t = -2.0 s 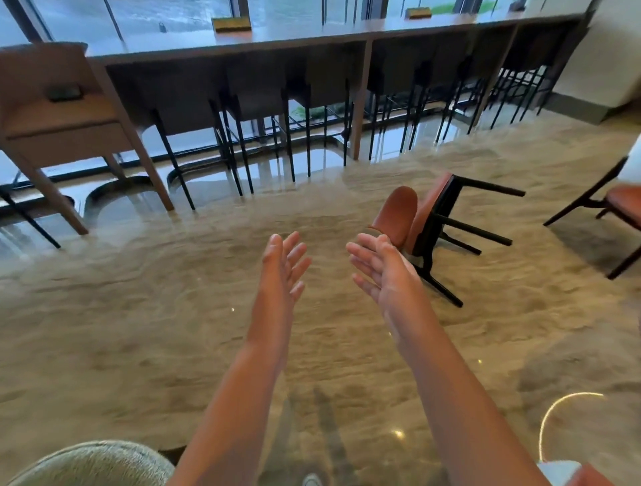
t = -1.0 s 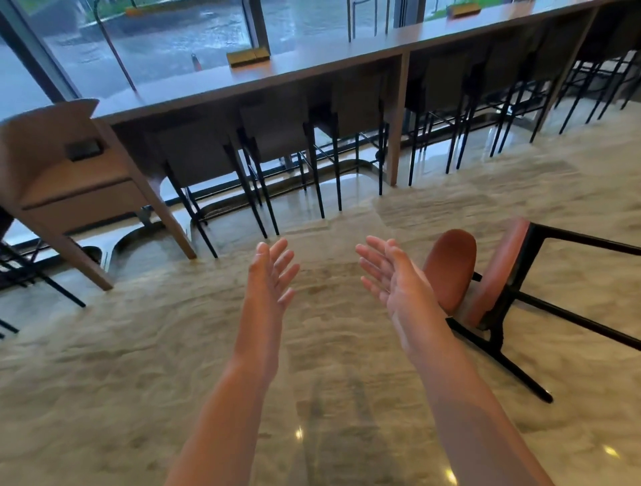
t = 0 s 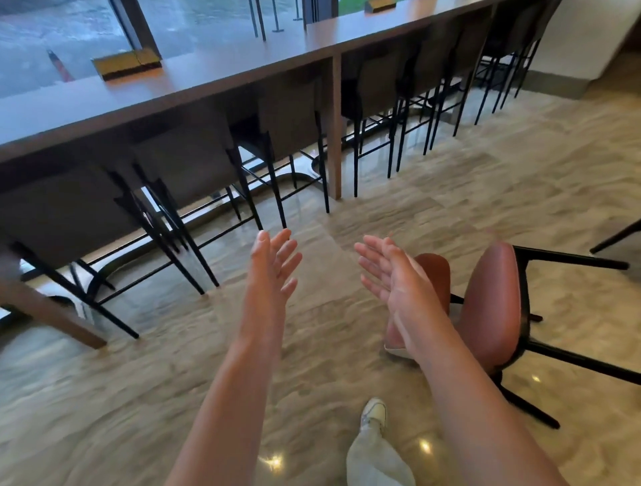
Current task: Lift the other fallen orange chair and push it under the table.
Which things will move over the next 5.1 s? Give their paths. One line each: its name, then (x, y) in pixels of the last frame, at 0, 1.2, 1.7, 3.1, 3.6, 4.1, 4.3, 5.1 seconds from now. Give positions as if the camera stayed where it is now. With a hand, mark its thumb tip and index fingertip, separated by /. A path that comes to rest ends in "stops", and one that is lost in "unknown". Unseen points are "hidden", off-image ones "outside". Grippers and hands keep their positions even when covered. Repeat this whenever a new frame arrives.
left hand: (267, 234)/(294, 224) (315, 78)/(332, 90) (364, 76)/(381, 89) (458, 104)/(468, 126) (449, 120)/(455, 139) (447, 183)/(447, 200) (440, 202)/(440, 218) (413, 269)/(410, 279)
right hand: (382, 237)/(362, 236) (366, 106)/(359, 108) (402, 100)/(398, 104) (465, 144)/(467, 155) (461, 161)/(458, 168) (453, 214)/(451, 220) (438, 233)/(440, 235) (403, 294)/(405, 297)

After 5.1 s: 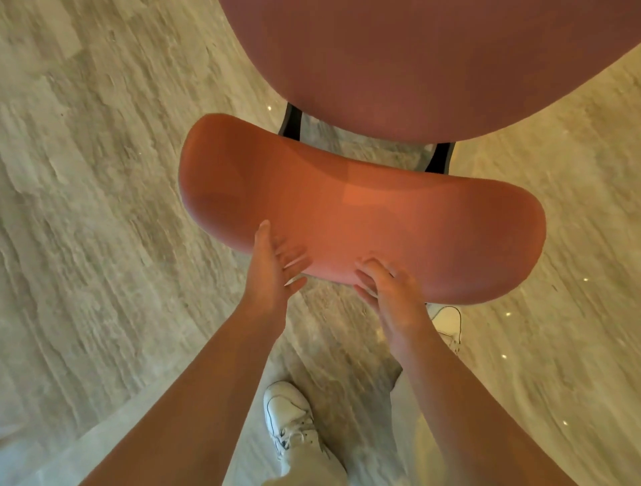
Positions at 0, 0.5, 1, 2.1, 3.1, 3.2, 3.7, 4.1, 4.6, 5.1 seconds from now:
orange chair with white back and black legs: (386, 115) (386, 115) (374, 187) (382, 177) outside outside hidden hidden hidden hidden
left hand: (267, 221)/(292, 232) (302, 249)/(303, 262) (307, 250)/(308, 261) (328, 255)/(325, 257) (355, 143)/(343, 158) (365, 103)/(356, 116) outside outside unknown
right hand: (358, 262)/(357, 255) (364, 271)/(359, 282) (367, 270)/(373, 273) (399, 267)/(400, 274) (494, 167)/(495, 184) (523, 123)/(523, 143) outside unknown

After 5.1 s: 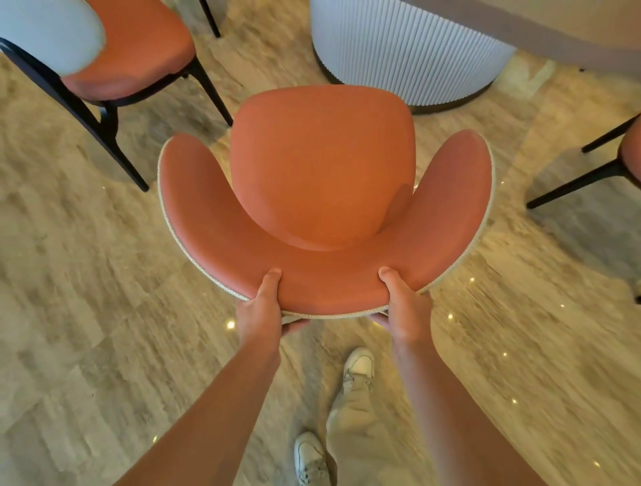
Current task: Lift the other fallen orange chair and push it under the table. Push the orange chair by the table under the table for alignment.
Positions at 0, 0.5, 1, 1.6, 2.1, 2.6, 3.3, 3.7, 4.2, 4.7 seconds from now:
orange chair with white back and black legs: (324, 208) (326, 170) (325, 160) (323, 153) stops
left hand: (279, 268)/(281, 280) (281, 192)/(278, 204) (283, 173)/(281, 187) (287, 170)/(283, 191) (219, 25)/(265, 65) unknown
right hand: (380, 269)/(386, 267) (375, 192)/(383, 204) (373, 174)/(382, 192) (373, 159)/(374, 183) (374, 86)/(367, 87) unknown

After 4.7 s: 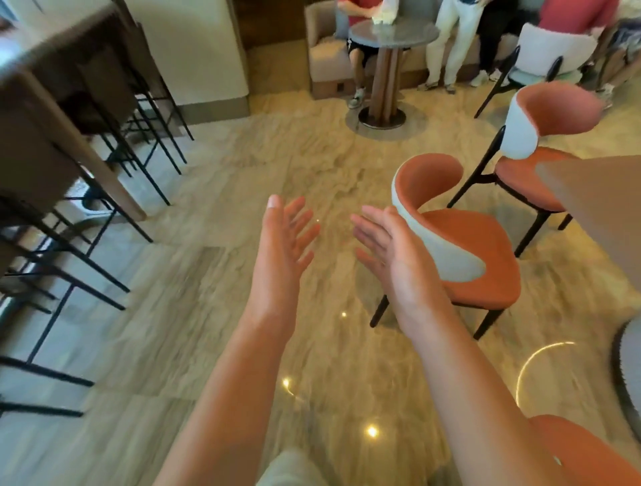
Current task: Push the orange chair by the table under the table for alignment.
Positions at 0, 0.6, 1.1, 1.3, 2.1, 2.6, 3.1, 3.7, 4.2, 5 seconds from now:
left hand: (273, 197)/(305, 194) (107, 131)/(144, 132) (258, 80)/(284, 91) (332, 59)/(353, 74) (509, 49)/(531, 71) (587, 53)/(616, 93) outside (593, 122)/(613, 161) (510, 87)/(523, 111) (492, 54)/(507, 76)
right hand: (381, 205)/(359, 204) (200, 135)/(193, 140) (327, 93)/(317, 96) (396, 77)/(387, 79) (571, 75)/(573, 86) (616, 93)/(626, 102) outside (609, 193)/(627, 210) (537, 131)/(538, 140) (496, 93)/(504, 109)

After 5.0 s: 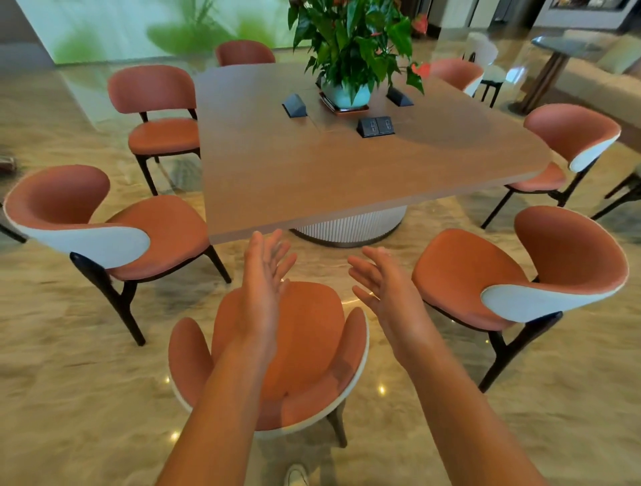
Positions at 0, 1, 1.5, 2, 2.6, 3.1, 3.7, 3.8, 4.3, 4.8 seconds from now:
orange chair with white back and black legs: (280, 356) (280, 356) (267, 355) (269, 354) (280, 341) (293, 329) (310, 330) stops
left hand: (256, 233)/(282, 227) (202, 377)/(207, 386) (211, 392)/(192, 407) (222, 386)/(209, 405) (230, 376)/(217, 387) (252, 361)/(242, 373) (290, 368)/(281, 382) stops
right hand: (375, 248)/(361, 246) (314, 360)/(316, 375) (301, 398)/(323, 408) (303, 382)/(320, 395) (318, 370)/(326, 372) (338, 346)/(346, 344) (365, 344)/(376, 346) (365, 342)/(376, 345) stops

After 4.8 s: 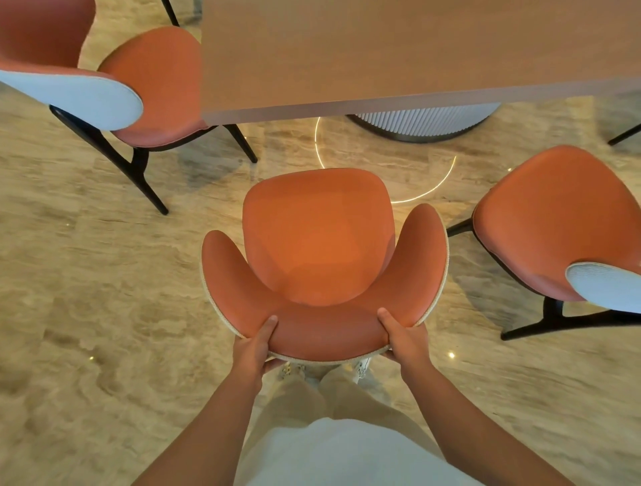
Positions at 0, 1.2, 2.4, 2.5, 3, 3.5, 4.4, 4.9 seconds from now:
orange chair with white back and black legs: (322, 265) (321, 257) (324, 266) (323, 267) (323, 241) (321, 201) (326, 200) (330, 198)
left hand: (278, 317)/(264, 327) (234, 259)/(213, 273) (301, 323)/(298, 334) (302, 324)/(299, 330) (302, 303)/(297, 304) (292, 255)/(287, 259) (310, 251)/(303, 268) (310, 247)/(307, 265)
right hand: (378, 310)/(398, 313) (409, 234)/(435, 239) (370, 314)/(381, 320) (370, 312)/(378, 316) (375, 296)/(381, 290) (361, 254)/(367, 250) (380, 249)/(388, 252) (380, 237)/(386, 244)

